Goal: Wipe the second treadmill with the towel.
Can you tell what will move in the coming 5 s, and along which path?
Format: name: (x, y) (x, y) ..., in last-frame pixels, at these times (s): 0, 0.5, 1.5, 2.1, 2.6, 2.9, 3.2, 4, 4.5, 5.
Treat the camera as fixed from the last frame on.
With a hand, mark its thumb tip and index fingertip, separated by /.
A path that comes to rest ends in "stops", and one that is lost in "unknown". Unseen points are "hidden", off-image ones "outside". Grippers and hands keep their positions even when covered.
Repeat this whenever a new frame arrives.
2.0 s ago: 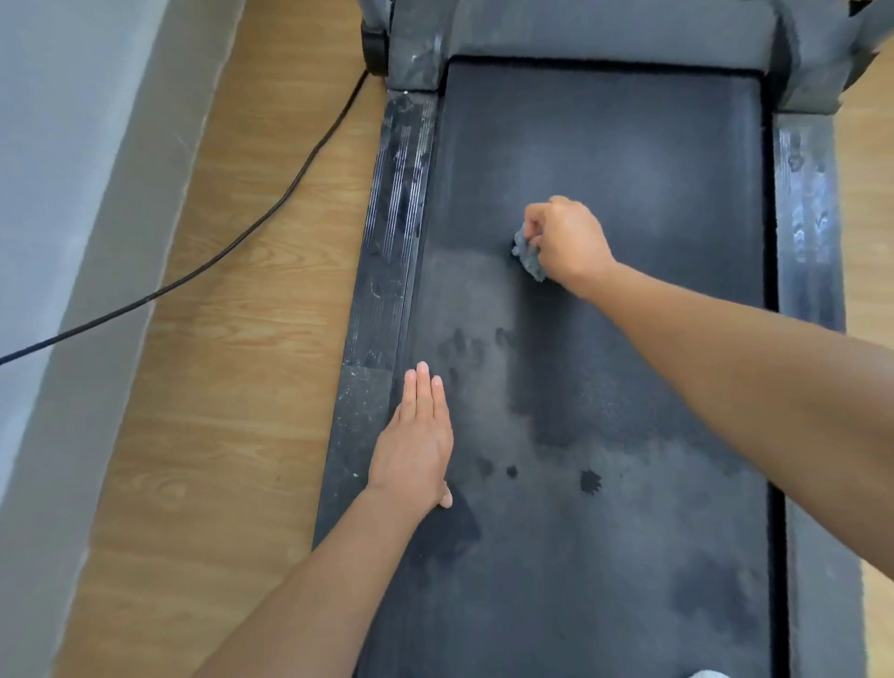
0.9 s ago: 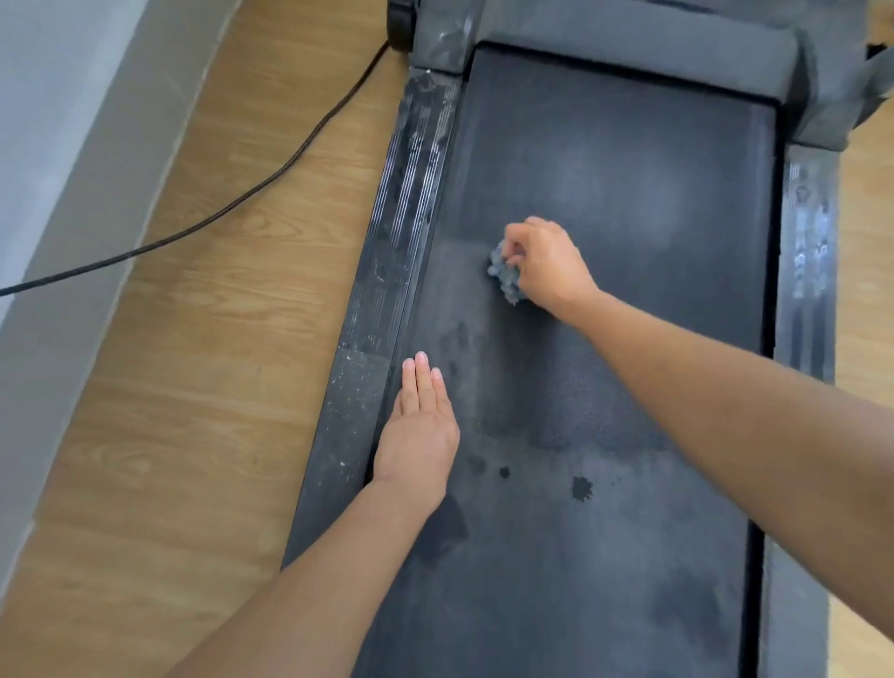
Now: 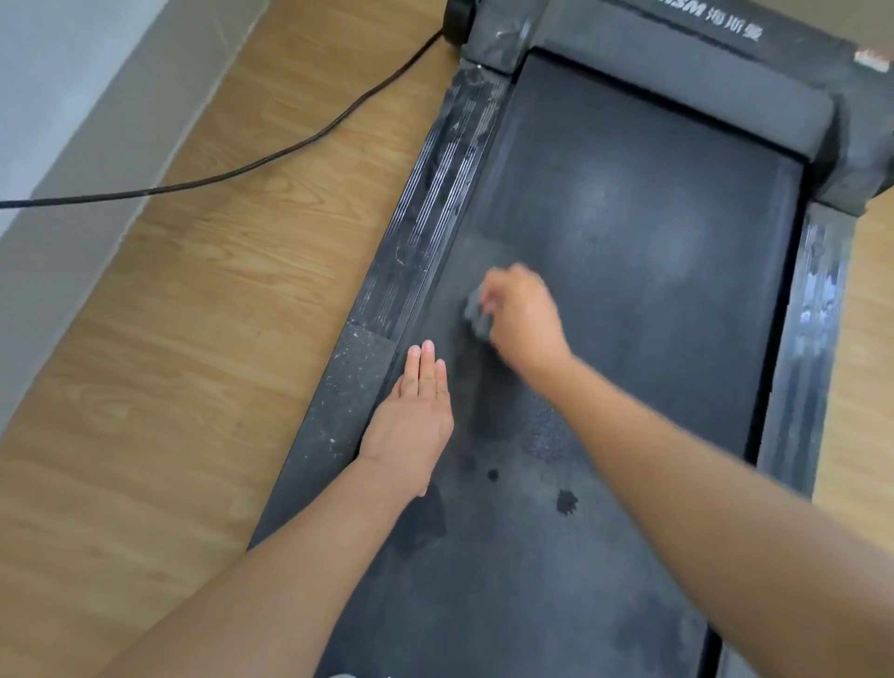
small blue and grey striped towel: (479, 313) (490, 262) (422, 418) (427, 322) (461, 365) (495, 362) (468, 357) (448, 352) (446, 378) (475, 362)
left hand: (411, 477)/(434, 356) (306, 469)/(364, 337) (319, 431)/(371, 357) (323, 462)/(365, 355) (389, 333)/(414, 331) (478, 354)/(470, 360) (429, 342)/(420, 345) (431, 300)/(430, 332) (439, 350)/(431, 305) (465, 351)/(462, 352)
right hand: (497, 313)/(486, 314) (509, 249)/(493, 248) (436, 414)/(424, 414) (445, 319)/(435, 317) (477, 355)/(477, 351) (522, 325)/(479, 339) (498, 350)/(485, 341) (505, 324)/(454, 360) (474, 365)/(471, 357) (478, 368)/(515, 328)

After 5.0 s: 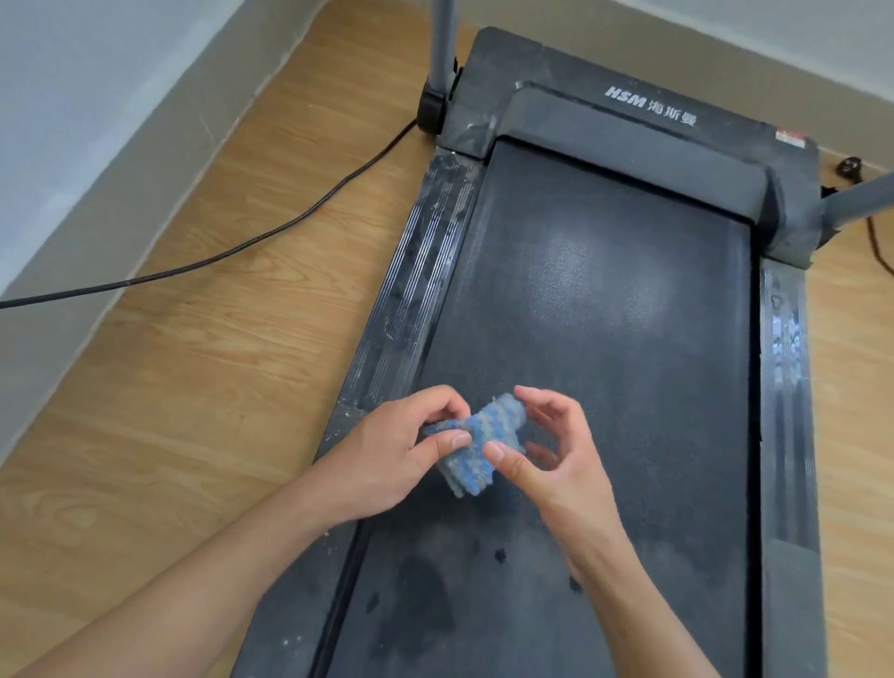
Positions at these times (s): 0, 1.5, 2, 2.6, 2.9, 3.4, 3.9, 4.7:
small blue and grey striped towel: (476, 442) (516, 305) (727, 371) (573, 298) (730, 374) (489, 322) (718, 412) (710, 443)
left hand: (465, 431)/(462, 432) (425, 419)/(419, 393) (429, 421)/(422, 399) (426, 421)/(420, 399) (432, 418)/(425, 396) (401, 426)/(418, 406) (408, 426)/(425, 406) (400, 429)/(418, 403)
right hand: (481, 449)/(513, 403) (470, 340)/(509, 296) (669, 364)/(709, 355) (531, 324)/(568, 289) (676, 375)/(730, 363) (456, 367)/(489, 313) (637, 420)/(700, 401) (645, 472)/(705, 435)

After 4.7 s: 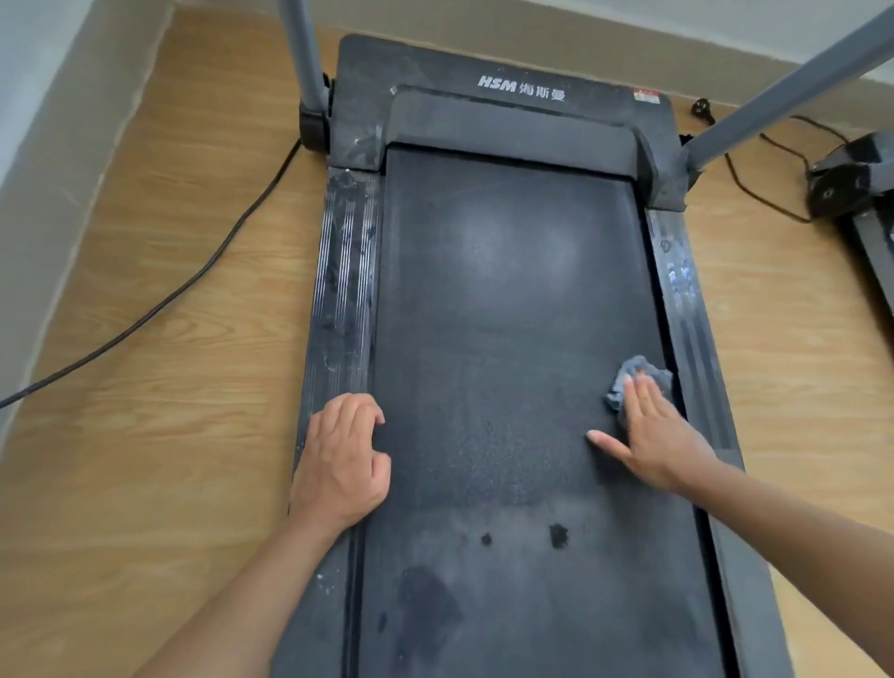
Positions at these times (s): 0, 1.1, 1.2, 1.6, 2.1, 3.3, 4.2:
small blue and grey striped towel: (638, 387) (422, 390) (390, 381) (606, 406) (527, 407) (432, 433) (607, 476)
left hand: (365, 458)/(376, 428) (364, 418)/(358, 403) (357, 416)/(354, 402) (361, 420)/(356, 401) (372, 441)/(367, 404) (358, 422)/(359, 402) (377, 423)/(363, 403)
right hand: (592, 429)/(633, 380) (408, 468)/(405, 400) (377, 461)/(377, 395) (602, 485)/(600, 403) (507, 484)/(510, 407) (399, 524)/(411, 439) (543, 533)/(586, 471)

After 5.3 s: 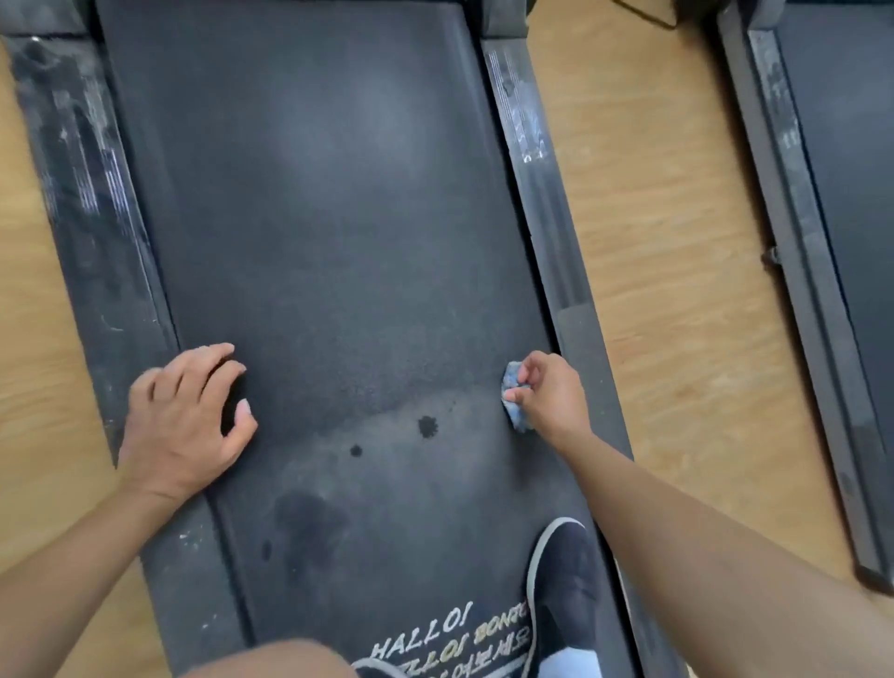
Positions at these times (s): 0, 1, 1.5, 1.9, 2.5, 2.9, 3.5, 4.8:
small blue and grey striped towel: (517, 396) (524, 402) (525, 405) (523, 397) (525, 358) (560, 491) (516, 354) (529, 505)
left hand: (235, 397)/(223, 369) (248, 395)/(242, 359) (432, 533)/(443, 500) (466, 609)/(436, 510) stops
right hand: (511, 399)/(526, 389) (509, 395)/(533, 381) (506, 393)/(534, 385) (527, 416)/(527, 398) (542, 362)/(532, 360) (580, 490)/(573, 498) (535, 353)/(527, 352) (548, 518)/(539, 516)

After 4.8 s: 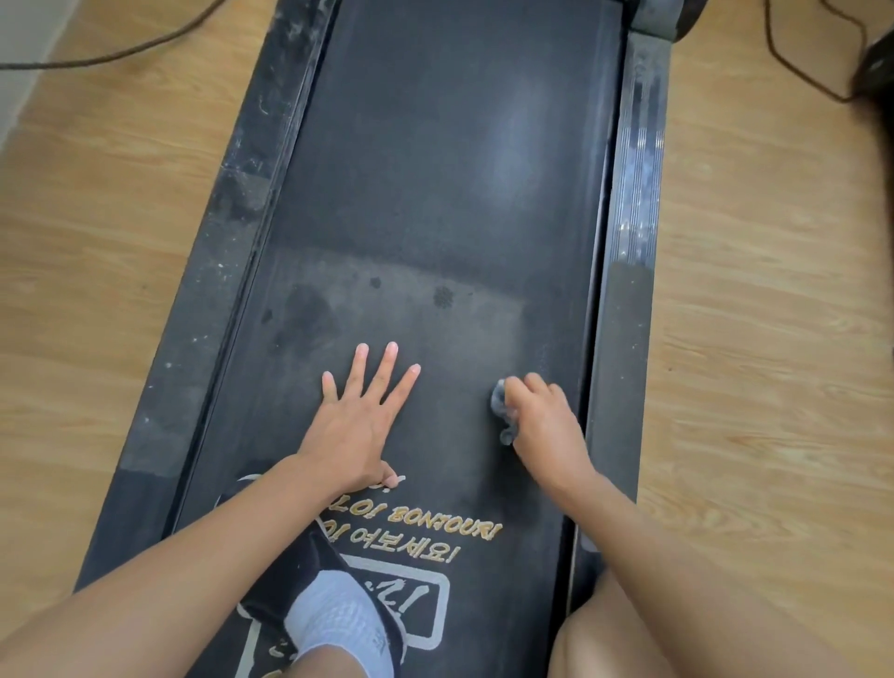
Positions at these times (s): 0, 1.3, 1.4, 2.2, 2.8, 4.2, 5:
small blue and grey striped towel: (503, 408) (454, 458) (455, 469) (431, 444) (399, 457) (371, 321) (344, 362)
left hand: (401, 476)/(411, 361) (398, 474)/(406, 360) (399, 474)/(408, 360) (398, 475)/(382, 355) (396, 469)/(336, 371) (394, 472)/(336, 374) (325, 425)/(301, 361)
right hand: (518, 440)/(507, 414) (483, 477)/(461, 467) (487, 493)/(462, 481) (465, 461)/(440, 450) (429, 469)/(403, 463) (398, 336)/(383, 325) (369, 378)/(351, 364)

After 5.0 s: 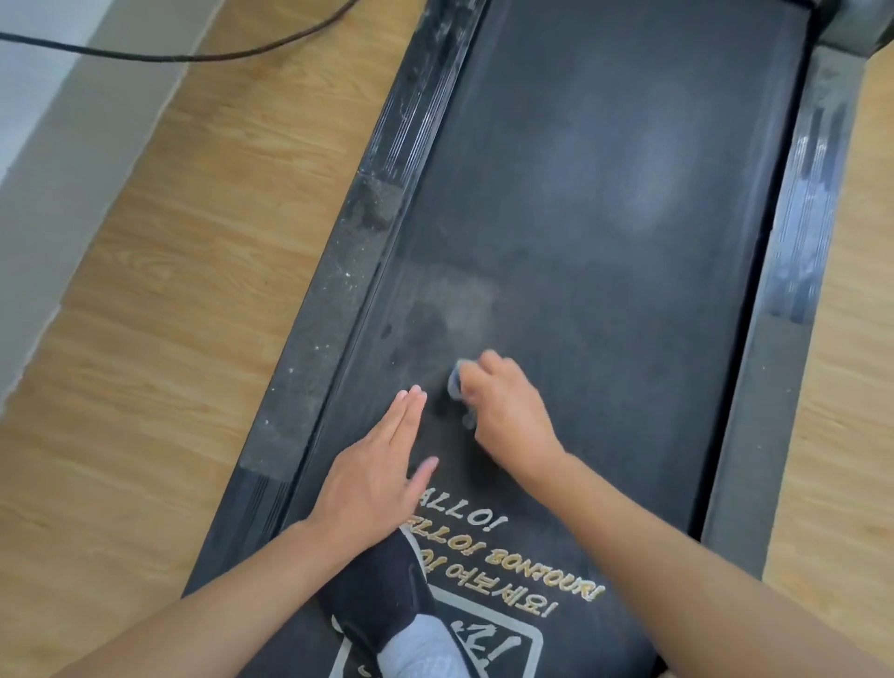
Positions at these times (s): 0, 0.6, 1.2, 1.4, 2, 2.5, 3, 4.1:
small blue and grey striped towel: (460, 389) (476, 290) (456, 344) (474, 339) (498, 375) (494, 363) (481, 288) (439, 313)
left hand: (438, 454)/(420, 384) (385, 402)/(404, 386) (446, 323)/(458, 321) (467, 326)/(464, 321) (497, 365)/(500, 359) (458, 358)/(460, 343) (373, 377)/(391, 350) (325, 419)/(325, 344)
right hand: (482, 408)/(469, 393) (489, 318)/(483, 298) (480, 323)/(456, 320) (486, 348)/(484, 330) (541, 369)/(527, 355) (538, 351)/(537, 322) (441, 354)/(465, 289) (407, 384)/(426, 318)

